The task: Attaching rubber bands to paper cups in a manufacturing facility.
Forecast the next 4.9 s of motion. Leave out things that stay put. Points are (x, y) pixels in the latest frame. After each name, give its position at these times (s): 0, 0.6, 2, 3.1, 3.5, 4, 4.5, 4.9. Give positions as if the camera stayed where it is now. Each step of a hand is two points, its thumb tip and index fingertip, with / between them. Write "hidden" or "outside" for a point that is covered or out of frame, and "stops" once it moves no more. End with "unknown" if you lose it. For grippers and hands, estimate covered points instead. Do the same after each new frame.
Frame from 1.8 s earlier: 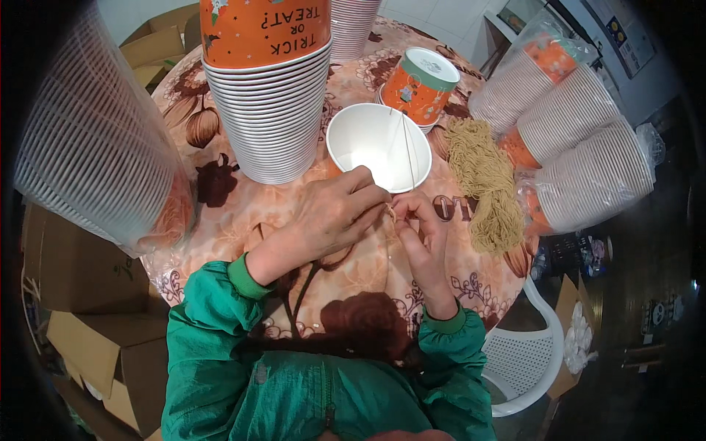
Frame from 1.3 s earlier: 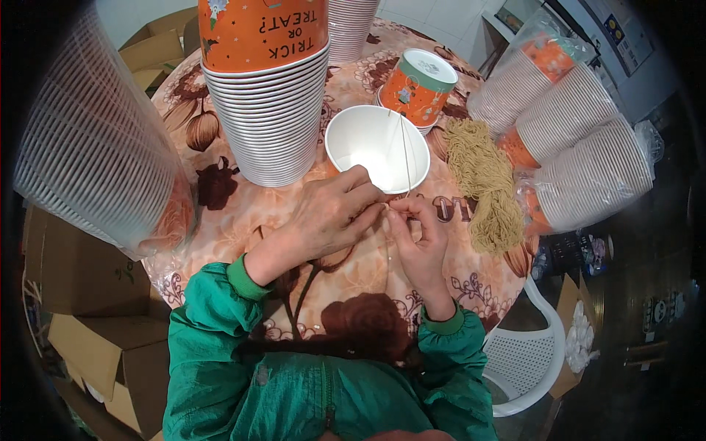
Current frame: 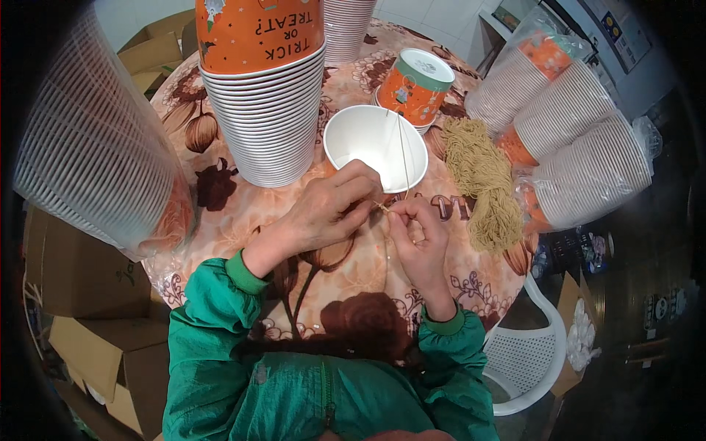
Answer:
left hand: (370, 205)/(376, 198) (365, 205)/(367, 199) (369, 211)/(375, 197) (364, 207)/(368, 190) (365, 202)/(368, 186) (370, 219)/(383, 203) (362, 203)/(365, 208) (364, 216)/(369, 216)
right hand: (392, 216)/(395, 213) (392, 213)/(395, 208) (391, 211)/(393, 206) (394, 213)/(395, 209) (395, 212)/(396, 207) (392, 216)/(394, 213) (390, 218)/(392, 214) (378, 225)/(380, 222)

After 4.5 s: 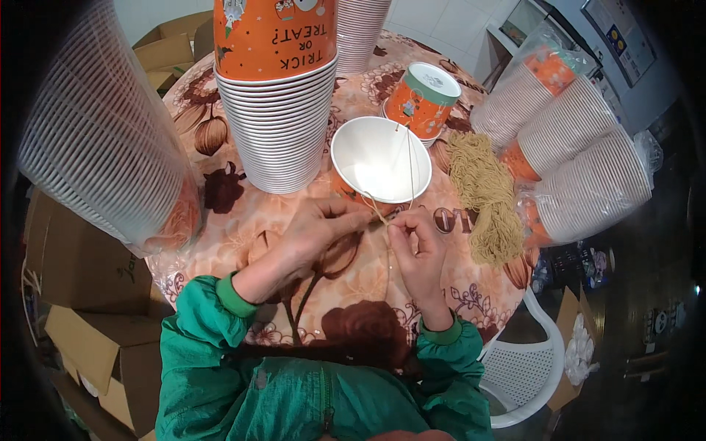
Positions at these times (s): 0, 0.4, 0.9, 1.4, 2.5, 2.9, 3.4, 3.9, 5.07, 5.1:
left hand: (366, 213)/(369, 218) (368, 225)/(373, 225) (368, 226)/(373, 227) (365, 227)/(370, 226) (366, 216)/(364, 219) (373, 230)/(376, 225) (368, 223)/(370, 223) (368, 221)/(367, 225) (364, 210)/(365, 214) (365, 210)/(364, 214)
right hand: (393, 228)/(395, 225) (381, 235)/(383, 231) (381, 237)/(388, 226) (383, 238)/(387, 224) (383, 235)/(385, 227) (384, 236)/(387, 229) (384, 237)/(390, 223) (398, 241)/(393, 226) (401, 247)/(395, 240) (401, 247)/(395, 239)

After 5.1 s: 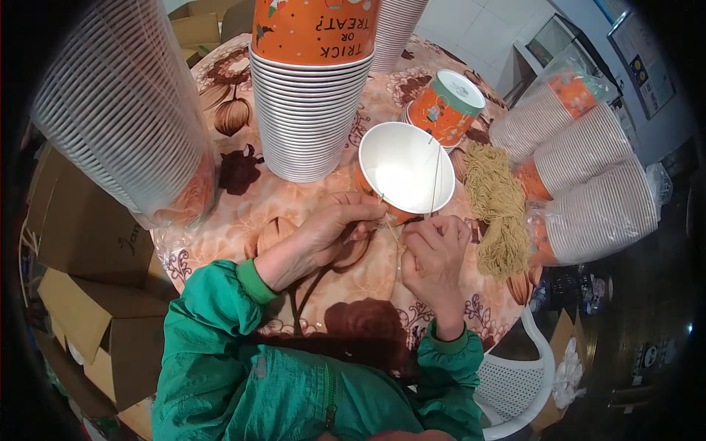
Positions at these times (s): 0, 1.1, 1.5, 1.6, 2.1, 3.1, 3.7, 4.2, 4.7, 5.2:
orange Halloween paper cup: (404, 171) (405, 171) (404, 172) (405, 172) (404, 171) (403, 175) (385, 183) (383, 177) (389, 184) (390, 181)
tan elastic string: (431, 205) (435, 206) (435, 206) (436, 206) (434, 206) (434, 213) (399, 230) (389, 216) (384, 232) (392, 241)
left hand: (382, 207)/(381, 211) (384, 209)/(381, 211) (382, 212)/(384, 216) (382, 211)/(384, 216) (381, 206)/(381, 209) (353, 209)/(363, 195) (323, 198)/(330, 186) (316, 186)/(331, 175) (326, 189)/(338, 179) (333, 176)/(335, 172)
right hand: (413, 248)/(408, 239) (394, 237)/(394, 229) (394, 235)/(395, 228) (392, 236)/(394, 228) (392, 239)/(392, 228) (406, 237)/(409, 231) (452, 180)/(442, 180) (441, 200)/(440, 188) (416, 236)/(416, 226) (465, 221)/(465, 202)

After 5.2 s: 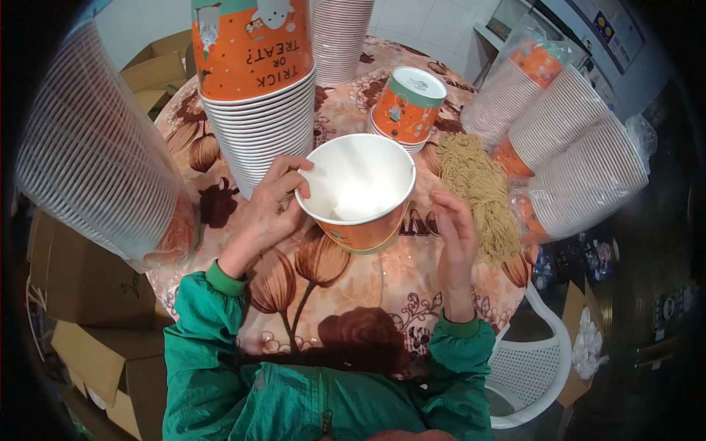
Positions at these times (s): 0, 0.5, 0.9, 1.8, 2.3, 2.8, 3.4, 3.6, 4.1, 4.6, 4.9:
orange Halloween paper cup: (357, 191) (362, 206) (364, 210) (359, 208) (346, 207) (343, 211) (334, 212) (335, 212) (352, 212) (359, 198) (371, 168)
tan elastic string: (370, 249) (395, 252) (391, 265) (400, 247) (387, 234) (383, 223) (377, 211) (377, 211) (376, 220) (372, 205) (362, 157)
left hand: (302, 196)/(302, 192) (310, 206)/(312, 205) (311, 213)/(314, 210) (306, 210)/(308, 208) (297, 228)/(311, 209) (371, 213)/(377, 181) (366, 210)/(368, 200) (368, 209)/(368, 199) (353, 224)/(343, 190) (351, 184)/(359, 183) (333, 160)/(342, 150)
right hand: (439, 217)/(437, 197) (421, 211)/(423, 195) (426, 206)/(425, 202) (413, 209)/(414, 206) (391, 206)/(395, 202) (386, 209)/(388, 205) (383, 216)/(384, 212) (384, 217)/(384, 212) (392, 209)/(394, 206) (412, 193)/(409, 183) (430, 184)/(437, 168)

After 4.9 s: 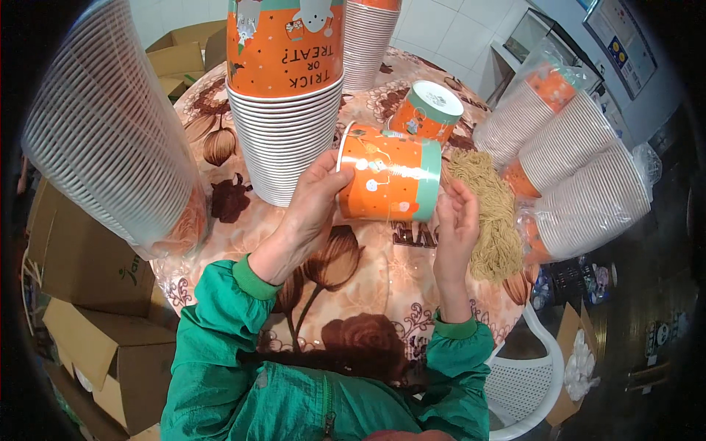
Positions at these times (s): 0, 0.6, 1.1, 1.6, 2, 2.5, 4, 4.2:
orange Halloween paper cup: (388, 176) (412, 157) (406, 161) (417, 153) (403, 147) (411, 150) stops
tan elastic string: (381, 165) (383, 189) hidden hidden hidden (408, 173) (387, 176) (385, 188)
left hand: (354, 166)/(363, 157) (367, 189)/(376, 174) (370, 216)/(387, 187) (368, 200)/(378, 179) (356, 201)/(373, 183) (364, 197)/(374, 177) (363, 186)/(368, 170) (368, 177)/(369, 161)

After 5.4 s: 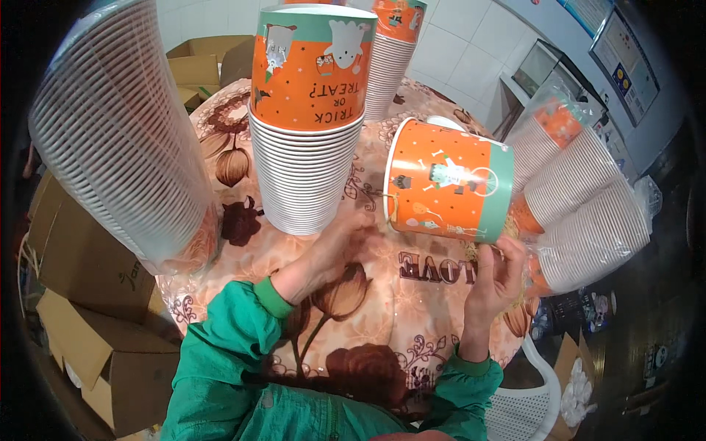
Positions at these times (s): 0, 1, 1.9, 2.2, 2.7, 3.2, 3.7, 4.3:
orange Halloween paper cup: (447, 182) (453, 199) (425, 229) (399, 255) (391, 253) (393, 244) (410, 230) (475, 131)
tan elastic string: (395, 212) (368, 212) (365, 229) (352, 242) hidden hidden hidden hidden
left hand: (372, 215)/(381, 213) (370, 213)/(371, 214) (369, 200)/(379, 193) (366, 206)/(372, 198) (380, 226)/(381, 211) (362, 207)/(365, 200) (378, 211)/(375, 197) (456, 125)/(446, 97)
right hand: (485, 247)/(494, 241) (496, 247)/(504, 240) (479, 270)/(476, 263) (449, 286)/(443, 279) (445, 270)/(440, 260) (434, 268)/(424, 275) (439, 264)/(435, 261) (474, 175)/(493, 155)

